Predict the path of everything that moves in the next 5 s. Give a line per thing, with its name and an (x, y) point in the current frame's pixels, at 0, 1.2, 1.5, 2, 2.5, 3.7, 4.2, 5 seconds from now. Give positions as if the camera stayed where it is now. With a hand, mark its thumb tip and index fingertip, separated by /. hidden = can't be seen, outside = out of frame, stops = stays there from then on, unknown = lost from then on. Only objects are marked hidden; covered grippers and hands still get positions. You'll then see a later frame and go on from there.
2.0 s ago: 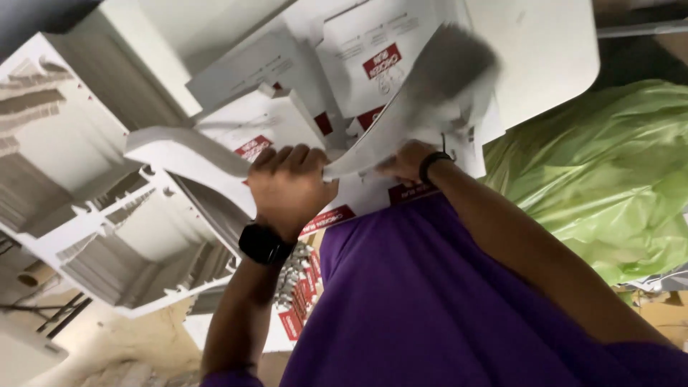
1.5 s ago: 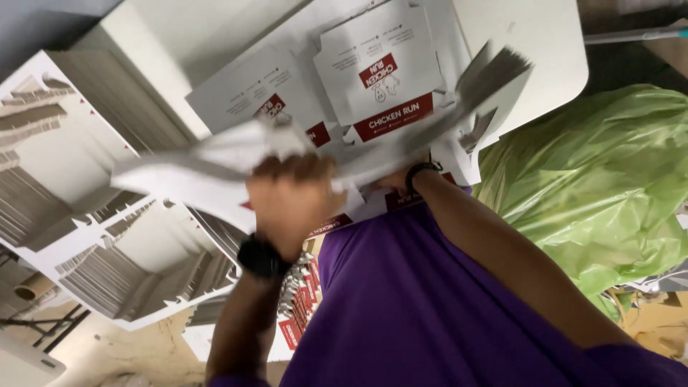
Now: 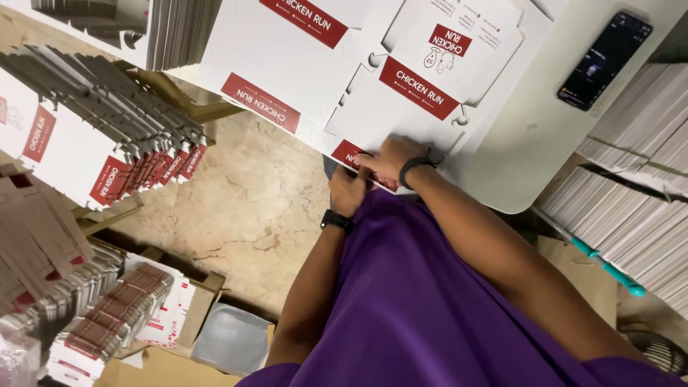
stack of printed die-cut cardboard sheets: (360, 59) (360, 53) (353, 43) (360, 45) (363, 41) (365, 41) (360, 46) (331, 76)
left hand: (367, 164)/(357, 166) (340, 152)/(339, 161) (339, 156)/(340, 162) (330, 162)/(329, 171) (280, 112)/(290, 129) (289, 103)/(288, 99) (294, 115)/(292, 128) (342, 143)/(337, 171)
right hand: (356, 161)/(382, 182) (321, 145)/(348, 161) (318, 144)/(345, 158) (320, 134)/(345, 154) (319, 126)/(347, 155) (323, 117)/(346, 143) (327, 136)/(352, 156) (360, 160)/(364, 150)

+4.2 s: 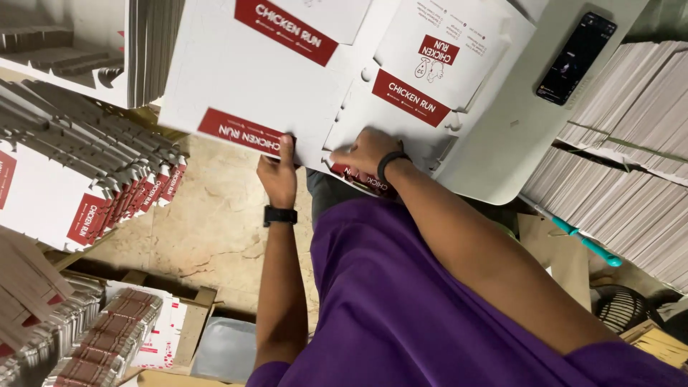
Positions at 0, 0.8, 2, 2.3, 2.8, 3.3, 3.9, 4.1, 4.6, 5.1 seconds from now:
stack of printed die-cut cardboard sheets: (349, 65) (326, 99) (351, 65) (339, 56) (327, 54) (336, 57) (335, 60) (336, 62) (339, 63) (340, 67)
left hand: (287, 136)/(285, 148) (344, 165)/(340, 191) (389, 187)/(386, 175) (397, 195)/(442, 129) (392, 199)/(429, 124) (394, 182)/(438, 125) (394, 170)/(437, 127) (395, 166)/(441, 129) stops
right hand: (327, 158)/(353, 174) (355, 172)/(360, 162) (430, 197)/(407, 205) (421, 191)/(391, 200) (398, 189)/(371, 193) (405, 191)/(374, 203) (400, 182)/(391, 200) (396, 179)/(389, 200) (406, 184)/(394, 200) (387, 200)/(399, 182)

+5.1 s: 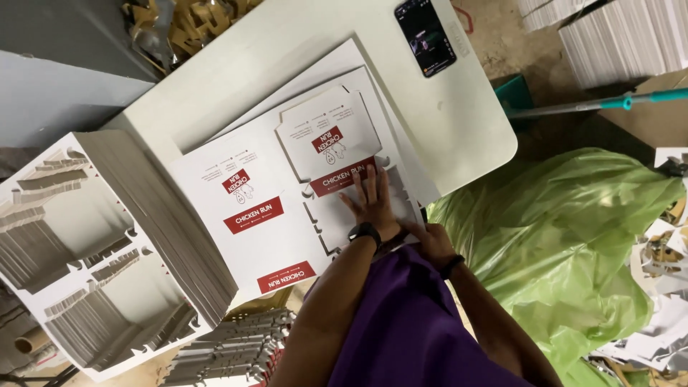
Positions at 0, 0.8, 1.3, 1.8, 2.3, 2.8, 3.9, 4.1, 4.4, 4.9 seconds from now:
stack of printed die-cut cardboard sheets: (298, 196) (294, 196) (290, 200) (287, 204) (288, 199) (298, 183) (307, 181) stops
bundle of flat Chicken Run box blanks: (344, 180) (344, 180) (344, 180) (346, 173) (433, 194) (584, 239) (386, 277) (364, 314) (339, 364) outside
left hand: (384, 218)/(382, 169) (393, 217)/(379, 184) (392, 259)/(374, 270) (358, 268)/(342, 281) (364, 267)/(355, 272) (407, 234)/(405, 214) (324, 365)/(323, 358) outside outside outside
right hand: (405, 242)/(402, 222) (408, 228)/(424, 251) (431, 207)/(421, 225) (392, 226)/(401, 227) (514, 231)/(520, 233) (668, 286)/(683, 290) (399, 191)/(403, 189) (369, 232)/(377, 226) (331, 295)/(336, 283) (243, 361)/(249, 340)

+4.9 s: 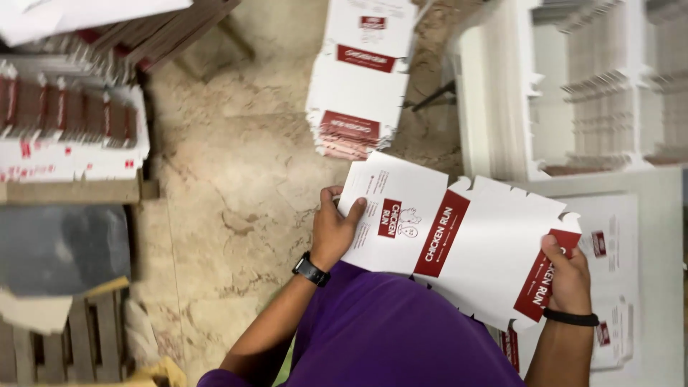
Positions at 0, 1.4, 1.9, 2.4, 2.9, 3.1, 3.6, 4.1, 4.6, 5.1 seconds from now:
bundle of flat Chicken Run box blanks: (457, 239) (387, 63) (363, 64) stops
left hand: (363, 201)/(345, 194) outside (337, 35)/(346, 31) (247, 153)/(246, 155) (310, 184)/(306, 190) (353, 200)/(348, 198) (494, 216)/(502, 210) (557, 285)/(624, 283) (568, 290)/(622, 284) (567, 294)/(622, 288)
right hand: (546, 237)/(547, 240) (433, 126)/(432, 130) (365, 126)/(362, 127) (371, 255)/(363, 261) (381, 283)/(373, 281) (374, 331)/(367, 328) (442, 354)/(435, 348) (598, 291)/(598, 297) (617, 287)/(601, 296) (612, 289)/(599, 298)

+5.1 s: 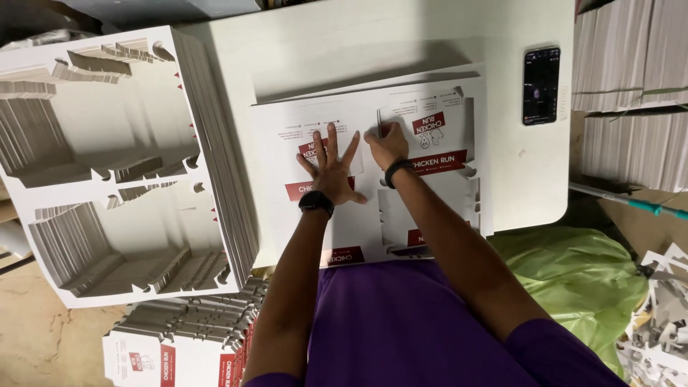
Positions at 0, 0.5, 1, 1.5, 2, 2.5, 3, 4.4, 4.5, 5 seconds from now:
left hand: (366, 204)/(358, 134) (371, 162)/(361, 139) (365, 161)/(357, 138) (376, 199)/(355, 133) (372, 203)/(353, 143) (371, 206)/(357, 139) (371, 203)/(357, 152) (367, 207)/(356, 133) (370, 205)/(354, 132) (370, 205)/(349, 153)
right hand: (364, 135)/(382, 128) (367, 148)/(381, 124) (359, 132)/(379, 126) (361, 128)/(368, 127) (356, 134)/(354, 150) (373, 120)/(361, 154) (371, 143)/(357, 177) (361, 133)/(355, 159) (360, 126)/(355, 153) (366, 145)/(357, 180)

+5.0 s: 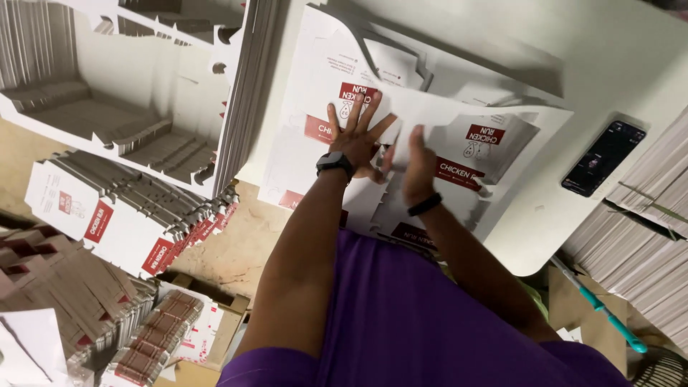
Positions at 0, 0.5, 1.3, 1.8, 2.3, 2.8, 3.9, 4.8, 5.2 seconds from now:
stack of printed die-cut cardboard sheets: (400, 151) (406, 143) (382, 160) (377, 177) (388, 178) (410, 169) (415, 156) (410, 161) (409, 150)
left hand: (381, 181)/(391, 116) (382, 188)/(395, 114) (377, 183)/(393, 115) (374, 177)/(394, 123) (339, 67)/(315, 37) (324, 81)/(309, 69) (319, 100)/(302, 99) (305, 112)/(314, 132) (295, 104)/(299, 132)
right hand: (421, 125)/(387, 153) (435, 113)/(415, 156) (401, 137)/(369, 170) (389, 154)/(382, 156) (407, 141)/(399, 150) (410, 108)/(429, 104) (325, 113)/(325, 121) (308, 147)/(323, 167) (315, 147)/(325, 163)

